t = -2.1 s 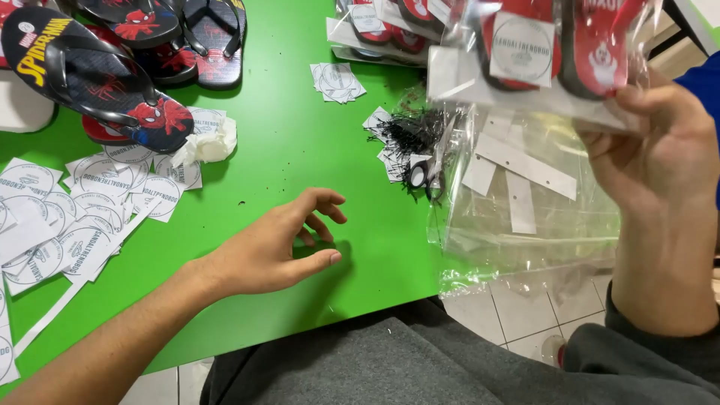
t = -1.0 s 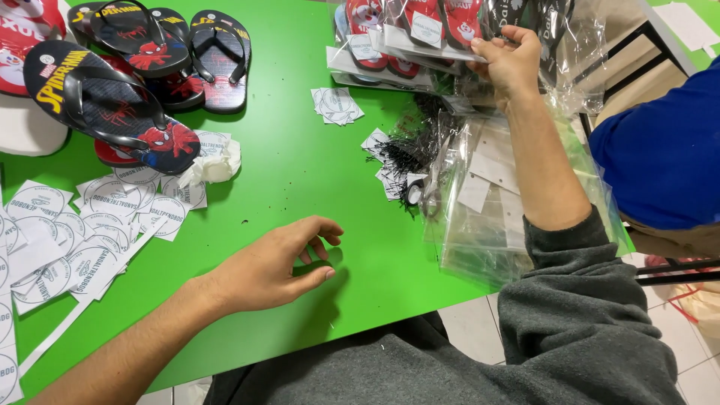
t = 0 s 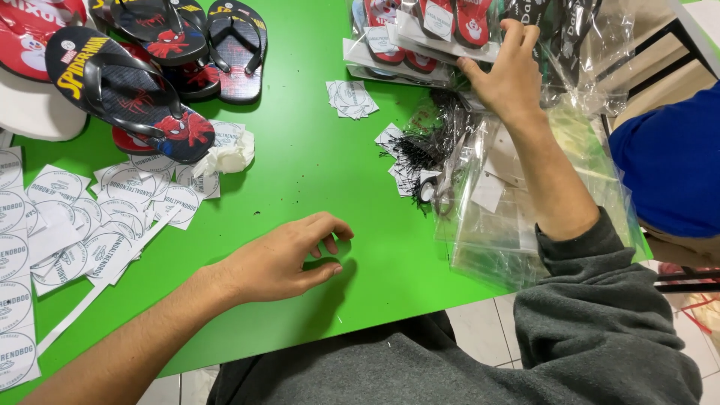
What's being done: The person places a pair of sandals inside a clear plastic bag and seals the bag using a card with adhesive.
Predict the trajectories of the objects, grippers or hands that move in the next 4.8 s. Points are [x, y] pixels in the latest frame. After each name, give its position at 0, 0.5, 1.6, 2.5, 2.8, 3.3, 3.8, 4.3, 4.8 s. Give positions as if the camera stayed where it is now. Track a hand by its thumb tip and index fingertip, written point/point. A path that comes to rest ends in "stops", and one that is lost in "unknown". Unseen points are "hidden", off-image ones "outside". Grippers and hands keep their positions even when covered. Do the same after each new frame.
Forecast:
bagged pair of red sandals: [450, 25] [472, 38] stops
clear plastic bag with white header card: [509, 200] [509, 200] [509, 200] [554, 206] [554, 201] [550, 198] [546, 201] [550, 192] [546, 118]
left hand: [338, 268]/[347, 245] [336, 266]/[345, 245] [331, 255]/[338, 241] [398, 263]/[408, 250] [467, 200]/[471, 201] [503, 192]/[503, 203] [511, 194]/[510, 205] [484, 147]/[480, 161] [428, 36]/[422, 58]
right hand: [459, 59]/[501, 32] [464, 139]/[463, 101] [498, 237]/[492, 226] [494, 204]/[497, 195] [510, 197]/[512, 194] [535, 191]/[541, 191] [551, 186]/[556, 186] [543, 188]/[546, 183] [492, 228]/[488, 222]

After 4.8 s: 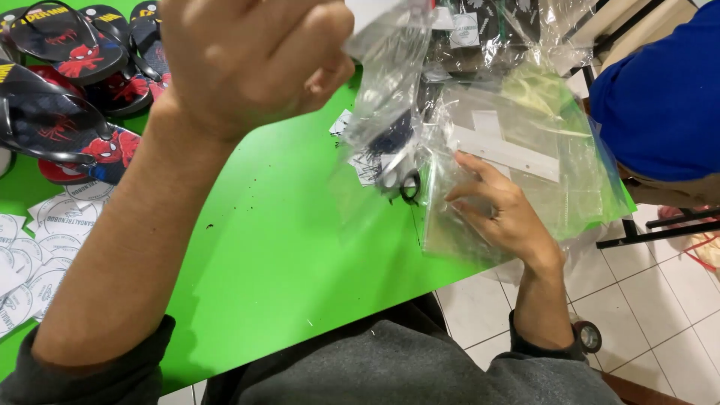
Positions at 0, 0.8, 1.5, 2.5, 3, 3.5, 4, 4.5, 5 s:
clear plastic bag with white header card: [382, 101] [493, 88] [534, 157] [512, 171] stops
black Spider-Man flip-flop: [51, 124] [51, 124] [51, 124] [51, 124] [51, 124] [51, 124] [51, 124] [75, 128] [72, 116]
left hand: [311, 14]/[313, 41] [452, 99]/[448, 100] [449, 99]/[438, 95] [416, 140]/[427, 145] [421, 146]/[426, 155] [253, 93]/[257, 87] [25, 108]/[17, 39] [41, 101]/[47, 54] [30, 86]/[34, 49]
right hand: [456, 207]/[450, 201] [535, 153]/[485, 144] [606, 183]/[606, 168] [581, 221]/[588, 211] [556, 206]/[559, 190] [414, 195]/[404, 175] [285, 147]/[280, 132] [325, 102]/[308, 87] [337, 91]/[324, 100]

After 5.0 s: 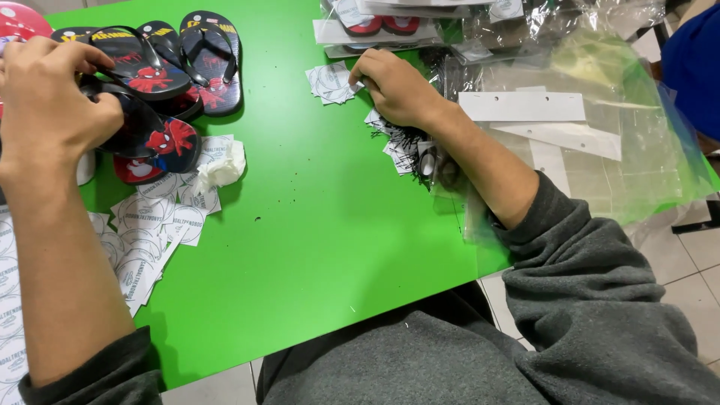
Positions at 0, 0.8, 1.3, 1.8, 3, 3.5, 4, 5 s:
black Spider-Man flip-flop: [135, 121] [284, 208] [292, 216] [294, 213] [294, 210] stops
black Spider-Man flip-flop: [126, 62] [325, 151] [342, 162] [349, 171] stops
left hand: [102, 98]/[103, 65] [271, 168]/[307, 134] [285, 186]/[319, 171] [287, 187]/[329, 181] [355, 172]/[349, 123] [353, 175]/[333, 127] [353, 175]/[337, 130] [353, 175]/[339, 129]
right hand: [368, 78]/[356, 88] [375, 89]/[364, 92] [372, 119]/[372, 115] [371, 119]/[374, 120] [374, 63]/[383, 70] [369, 98]/[364, 94] [382, 110]/[384, 110] [372, 81]/[376, 83]

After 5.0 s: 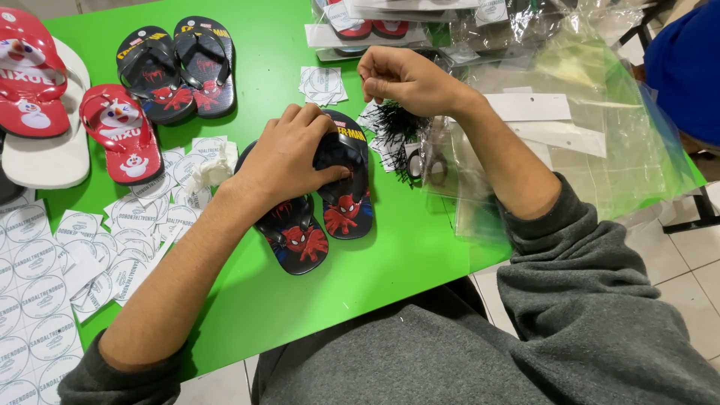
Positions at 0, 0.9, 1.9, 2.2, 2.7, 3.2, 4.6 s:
bundle of black tag strings in clear wrapper: [399, 119] [399, 119] [399, 119] [399, 119] [399, 119] [418, 116] [410, 123]
left hand: [346, 176]/[333, 131] [349, 176]/[330, 134] [347, 176]/[333, 132] [347, 175]/[335, 131] [363, 158]/[346, 120] [378, 111]/[374, 117] [374, 112]/[369, 123]
right hand: [364, 83]/[368, 85] [376, 41]/[384, 47] [367, 107]/[377, 106] [376, 77]/[381, 87] [367, 88]/[375, 90] [390, 53]/[401, 66] [377, 99]/[396, 102]

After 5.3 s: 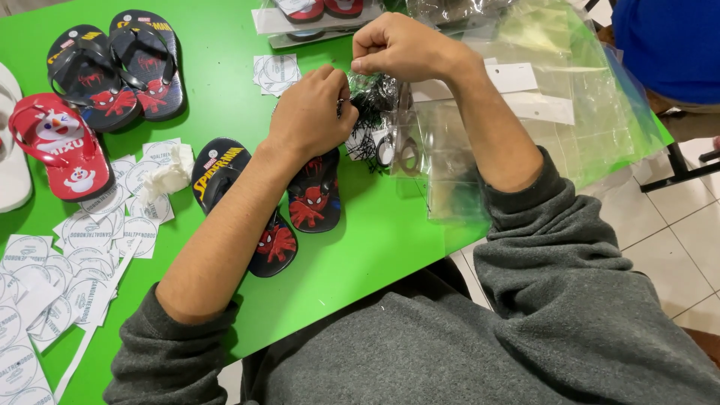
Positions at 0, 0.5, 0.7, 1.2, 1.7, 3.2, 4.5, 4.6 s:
bundle of black tag strings in clear wrapper: [371, 104] [372, 106] [372, 101] [374, 99] [375, 105] [378, 76] stops
single black tag string: hidden hidden hidden hidden hidden [367, 41] [311, 180] [306, 180]
left hand: [349, 102]/[340, 100] [355, 102]/[342, 105] [353, 102]/[345, 98] [352, 110]/[344, 97] [352, 108]/[344, 102] [350, 91]/[345, 48] [312, 183]/[311, 179] [302, 179]/[296, 181]
right hand: [355, 69]/[372, 73] [359, 73]/[394, 64] [348, 58]/[393, 51] [344, 60]/[390, 55] [338, 76]/[384, 68] [372, 30]/[384, 27] [316, 191]/[288, 155] [310, 191]/[291, 168]

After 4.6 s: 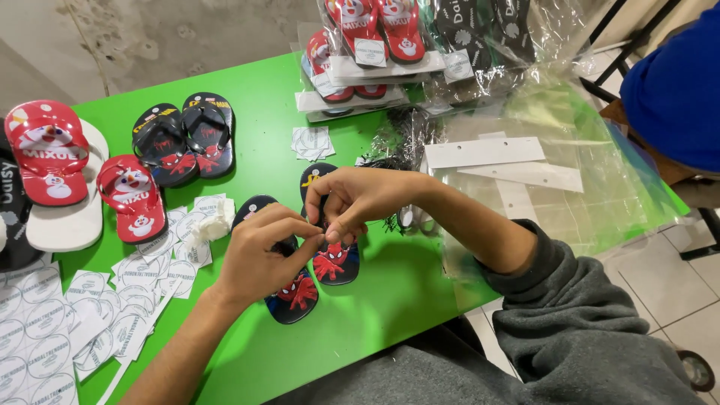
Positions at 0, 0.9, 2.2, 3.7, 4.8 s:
black Spider-Man flip-flop: [276, 261] [279, 246] [279, 238] [278, 238] [273, 240]
single black tag string: [325, 234] [328, 207] [300, 223] [297, 220] [294, 207]
left hand: [322, 232]/[317, 234] [279, 236]/[273, 233] [287, 232]/[282, 226] [285, 224]/[273, 226] [289, 215]/[288, 199]
right hand: [328, 243]/[314, 223] [340, 203]/[346, 197] [309, 218]/[318, 213] [308, 212]/[308, 214] [295, 208]/[290, 192]

